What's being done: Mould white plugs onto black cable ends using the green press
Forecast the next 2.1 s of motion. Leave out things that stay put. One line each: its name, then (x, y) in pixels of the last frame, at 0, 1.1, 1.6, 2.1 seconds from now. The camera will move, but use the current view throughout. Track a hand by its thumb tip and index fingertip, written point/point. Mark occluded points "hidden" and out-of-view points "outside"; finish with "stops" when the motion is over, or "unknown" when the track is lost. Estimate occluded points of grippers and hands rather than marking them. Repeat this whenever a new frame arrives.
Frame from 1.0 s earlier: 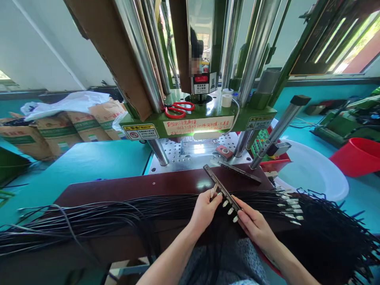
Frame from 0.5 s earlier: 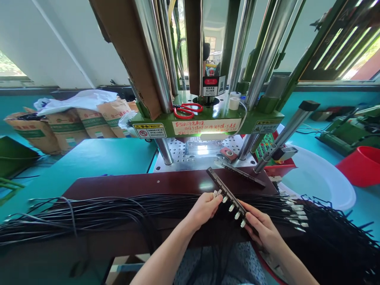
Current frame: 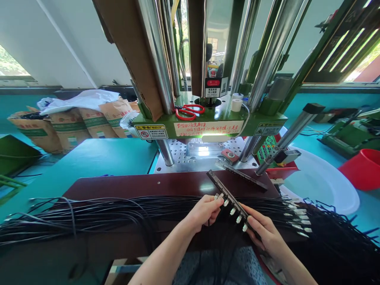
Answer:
bunch of black cables with connectors: (227, 223) (225, 215) (223, 220) (219, 221)
left hand: (227, 197)/(214, 208) (182, 219)/(179, 245) unknown

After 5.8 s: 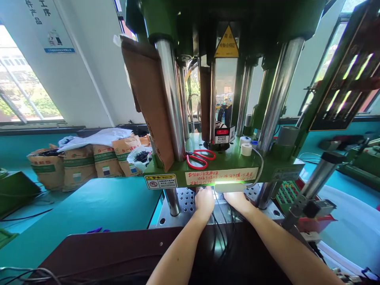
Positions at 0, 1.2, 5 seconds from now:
bunch of black cables with connectors: (223, 230) (223, 226) (226, 240)
left hand: (209, 193)/(211, 193) (217, 189)/(218, 187) unknown
right hand: (222, 187)/(221, 187) (221, 188)/(219, 189) outside

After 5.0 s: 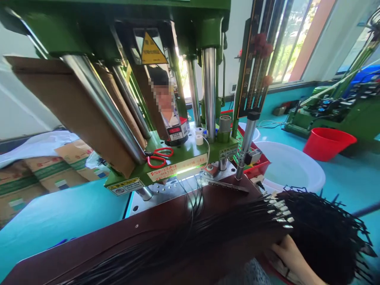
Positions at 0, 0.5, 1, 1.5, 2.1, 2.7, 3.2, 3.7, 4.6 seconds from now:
slotted metal fixture bar: (228, 186) (228, 186) (228, 186) (228, 186) (228, 186) (228, 186) (228, 186) (228, 186) (229, 205)
bunch of black cables with connectors: hidden hidden hidden (235, 217) (253, 219) (242, 248) (241, 248) (213, 239) (230, 235)
right hand: (268, 239)/(268, 234) (267, 239)/(267, 233) (274, 240)/(268, 231) (291, 266)/(276, 239) (264, 197)/(254, 193) (245, 220)/(226, 205) (239, 232)/(217, 219) (233, 194)/(224, 183) (244, 217)/(233, 209)

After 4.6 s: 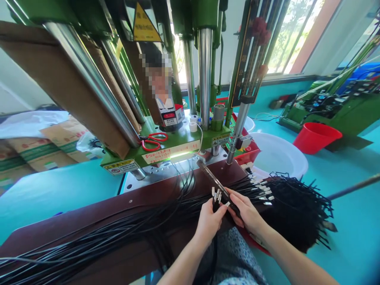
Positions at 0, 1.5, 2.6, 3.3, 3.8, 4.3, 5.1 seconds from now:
slotted metal fixture bar: (217, 184) (220, 184) (214, 187) (213, 189) (214, 190) (212, 190) (214, 187)
bunch of black cables with connectors: (216, 208) (199, 208) (205, 217) (213, 219) (214, 218) (211, 217) (212, 212)
left hand: (229, 203)/(221, 207) (206, 192)/(207, 198) (200, 193)/(202, 201) (208, 195)/(208, 206) (207, 195)/(208, 205) (201, 188)/(201, 201) unknown
right hand: (230, 194)/(222, 188) (230, 198)/(224, 189) (228, 201)/(221, 191) (230, 202)/(221, 194) (229, 204)/(221, 194) (228, 204)/(220, 195) (229, 200)/(221, 192)

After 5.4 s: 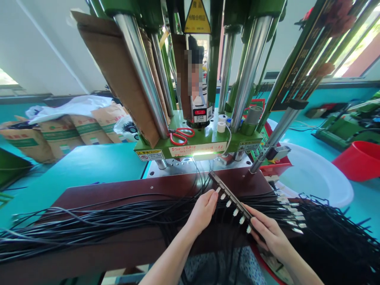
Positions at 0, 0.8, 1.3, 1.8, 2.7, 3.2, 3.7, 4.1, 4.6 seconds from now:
slotted metal fixture bar: (232, 197) (242, 197) (245, 199) stops
bunch of black cables with connectors: (202, 181) (202, 181) (202, 181) (207, 175) stops
bunch of black cables with connectors: (228, 222) (233, 217) (230, 211) stops
left hand: (218, 192)/(214, 205) (221, 211)/(218, 199) (199, 180)/(196, 177) (210, 158)/(210, 159) (211, 157)/(212, 158) (211, 158)/(211, 160) stops
right hand: (251, 218)/(239, 205) (254, 207)/(247, 200) (247, 180)/(245, 184) (243, 177)/(239, 178) stops

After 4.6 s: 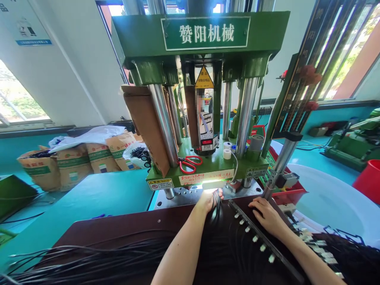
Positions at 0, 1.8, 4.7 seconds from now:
bunch of black cables with connectors: (217, 207) (214, 209) (118, 202)
left hand: (219, 185)/(219, 189) (219, 187)/(220, 185) (126, 195)/(121, 194)
right hand: (255, 209)/(250, 208) (273, 211)/(263, 199) (248, 200)/(245, 196)

